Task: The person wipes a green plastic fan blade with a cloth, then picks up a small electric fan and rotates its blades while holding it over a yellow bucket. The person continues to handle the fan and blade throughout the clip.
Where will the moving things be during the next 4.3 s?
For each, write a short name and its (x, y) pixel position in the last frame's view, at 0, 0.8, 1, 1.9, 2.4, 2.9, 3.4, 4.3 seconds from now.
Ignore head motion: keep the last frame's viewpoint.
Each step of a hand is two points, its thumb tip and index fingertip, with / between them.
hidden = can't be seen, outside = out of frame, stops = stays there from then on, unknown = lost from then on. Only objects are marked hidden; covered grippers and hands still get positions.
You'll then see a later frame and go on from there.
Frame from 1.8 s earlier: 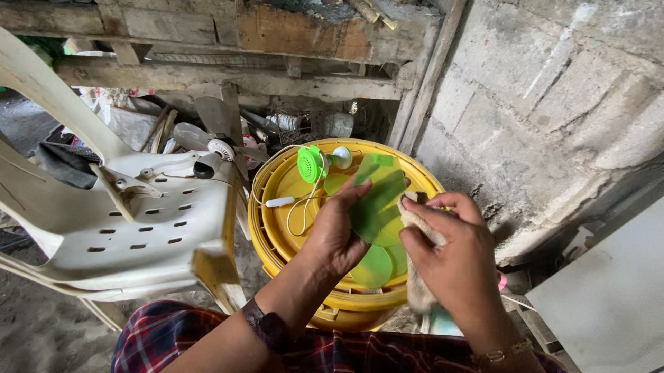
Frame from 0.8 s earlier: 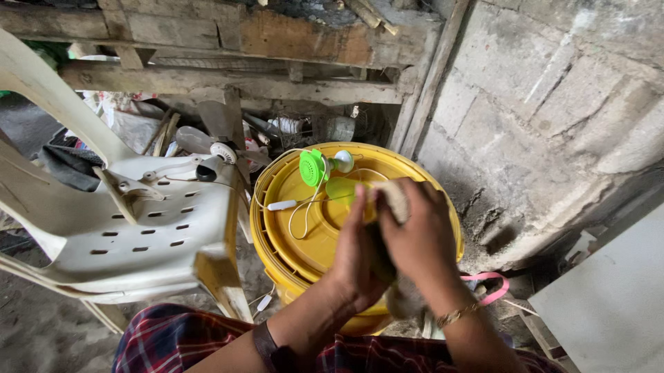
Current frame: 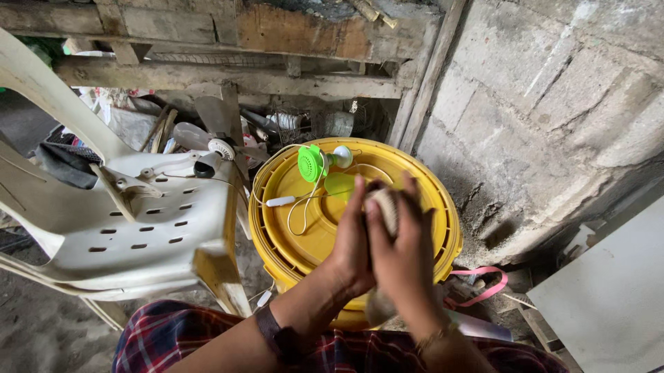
beige cloth: (383, 228) (387, 258) (402, 253) (357, 256) (400, 253) (392, 253) (376, 255) (428, 232)
translucent green fan blade: (369, 226) (356, 223) (362, 222) (374, 262) (381, 284) (378, 236) (371, 249) (385, 243)
left hand: (355, 179)/(405, 196) (342, 178)/(374, 194) (349, 180)/(382, 198) (350, 191)/(388, 200) (414, 236)/(429, 258) (372, 208)/(369, 201) (366, 202)/(396, 205) (371, 237)/(404, 227)
right hand: (372, 201)/(383, 184) (372, 232)/(368, 222) (469, 182)/(471, 182) (361, 237)/(382, 205) (392, 204)/(394, 236) (417, 194)/(399, 184) (389, 215)/(395, 189) (457, 170)/(430, 192)

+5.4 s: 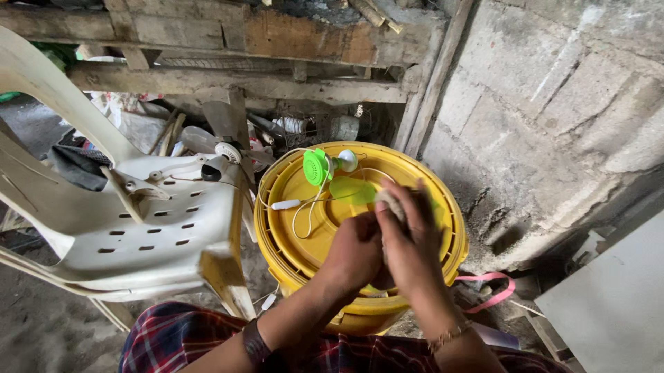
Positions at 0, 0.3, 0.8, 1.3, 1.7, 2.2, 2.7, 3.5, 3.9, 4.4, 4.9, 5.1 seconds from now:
beige cloth: (391, 218) (423, 240) (443, 254) (435, 271) (437, 269) (383, 234) (422, 252) (437, 216) (478, 188) (412, 207) (418, 208) (397, 216)
translucent green fan blade: (415, 223) (401, 240) (382, 228) (395, 174) stops
translucent green fan blade: hidden hidden (373, 268) (372, 264) (363, 248) (382, 244) (409, 238) (427, 237) (393, 207) (389, 222) (388, 213) (374, 234)
left hand: (384, 236)/(391, 227) (397, 255)/(406, 246) (354, 229)/(356, 231) (371, 255)/(348, 223) (366, 237)/(350, 211) (379, 229)/(384, 218) (407, 245)/(424, 243) (407, 222)/(425, 222) (358, 196)/(380, 189) (375, 203)/(400, 213) (370, 211)/(387, 207) (363, 207)/(382, 207)
right hand: (379, 202)/(385, 178) (417, 187)/(416, 200) (493, 223)/(466, 236) (476, 230)/(454, 244) (480, 230)/(463, 241) (398, 203)/(395, 192) (433, 208)/(418, 211) (471, 189)/(451, 206) (480, 176)/(477, 181) (400, 228)/(402, 200) (402, 220)/(406, 201) (389, 254)/(388, 224)

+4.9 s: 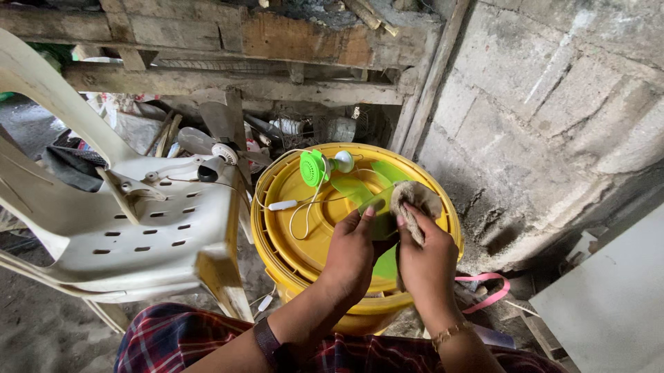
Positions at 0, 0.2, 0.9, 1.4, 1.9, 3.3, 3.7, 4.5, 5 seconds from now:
beige cloth: (415, 207) (395, 216) (380, 241) (403, 242) (414, 200) (433, 240) (426, 205) (405, 216) (443, 198)
translucent green fan blade: (386, 212) (372, 233) (380, 224) (386, 216) (393, 231) (402, 226) (384, 198) (386, 237) (379, 218)
left hand: (368, 210)/(384, 206) (361, 207)/(379, 207) (354, 219)/(387, 224) (380, 234)/(388, 217) (395, 249)/(409, 214) (388, 248)/(406, 222) (355, 191)/(365, 187) (379, 195)/(411, 203) (350, 204)/(382, 204)
right hand: (400, 219)/(404, 201) (386, 253)/(386, 223) (367, 254)/(365, 242) (406, 200)/(401, 200) (401, 187)/(409, 182) (434, 169)/(427, 203) (411, 195)/(421, 188) (405, 170)/(410, 173) (482, 166)/(468, 170)

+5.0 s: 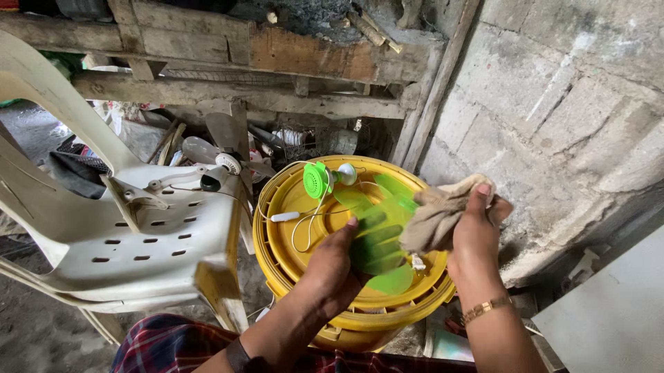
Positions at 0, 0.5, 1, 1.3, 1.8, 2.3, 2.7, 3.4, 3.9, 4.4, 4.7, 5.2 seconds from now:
beige cloth: (444, 216) (429, 220) (393, 242) (410, 225) (412, 253) (385, 300) (386, 263) (401, 276) (424, 259) (392, 287) (407, 279) (381, 288)
translucent green fan blade: (381, 234) (377, 225) (368, 208) (369, 212) (371, 217) (353, 206) (353, 211) (369, 230) (378, 250) (374, 286) (382, 305) (390, 225)
left hand: (352, 219)/(384, 220) (369, 228)/(379, 217) (357, 211)/(369, 201) (363, 213)/(373, 203) (363, 218)/(367, 198) (355, 205)/(367, 197) (355, 205)/(357, 207) (373, 222)/(376, 225) (375, 236)/(384, 234) (388, 238)/(391, 271) (402, 250)/(398, 277) (375, 208)/(398, 213)
right hand: (483, 185)/(469, 188) (429, 226)/(425, 207) (396, 259)/(386, 238) (415, 225)/(406, 204) (431, 216)/(433, 200) (387, 247)/(381, 242) (387, 276)/(373, 249) (399, 281)/(385, 262) (434, 218)/(428, 208) (374, 229)/(377, 238) (413, 221)/(406, 229) (417, 240)/(404, 228)

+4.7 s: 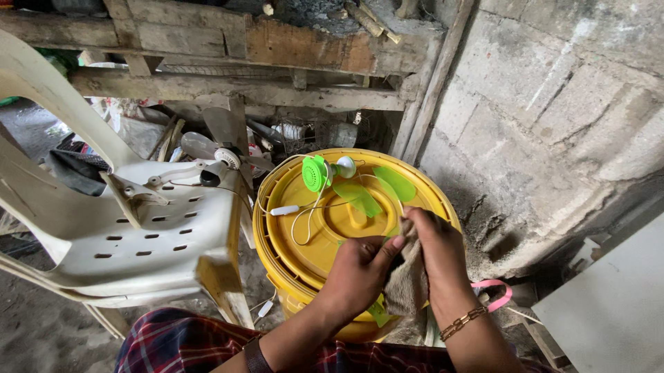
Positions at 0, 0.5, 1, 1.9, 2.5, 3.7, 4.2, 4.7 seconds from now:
beige cloth: (407, 269) (380, 278) (410, 255) (380, 244) (382, 230) (398, 222) (456, 246) (469, 273)
translucent green fan blade: (382, 295) (389, 216) (395, 254) (370, 261) hidden hidden (420, 259) (374, 184)
left hand: (401, 240)/(397, 268) (373, 199)/(396, 204) (401, 224)/(417, 235) (366, 218)/(405, 228) (366, 213)/(408, 222) (399, 220)/(418, 229) (404, 292)/(418, 267) (371, 190)/(366, 167)
right hand: (412, 212)/(405, 219) (416, 230)/(403, 219) (410, 190)/(402, 205) (403, 218)/(391, 212) (380, 224)/(391, 204) (408, 218)/(412, 206) (466, 218)/(453, 224) (489, 239)/(470, 243)

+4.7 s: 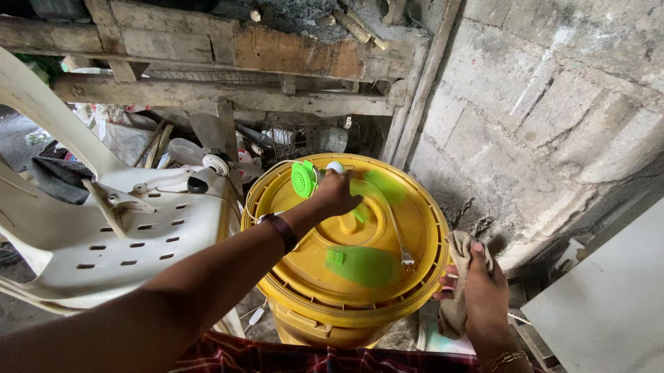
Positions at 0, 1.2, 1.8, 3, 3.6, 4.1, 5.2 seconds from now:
beige cloth: (460, 280) (449, 280) (361, 254) (401, 253) (425, 340) (419, 339) (436, 254)
translucent green fan blade: (363, 265) (369, 272) (387, 221) (387, 275) (373, 308) (382, 306) (372, 247)
left hand: (361, 197)/(355, 175) (372, 313)/(375, 240) (356, 191)/(388, 181) (380, 234)/(415, 238) (387, 217)/(398, 216) (346, 182)/(363, 215) (371, 253)/(376, 214)
right hand: (478, 245)/(460, 250) (475, 248)/(447, 248) (376, 235)/(389, 212) (409, 204)/(395, 222) (376, 295)/(358, 279) (392, 279)/(360, 264) (456, 225)/(447, 222)

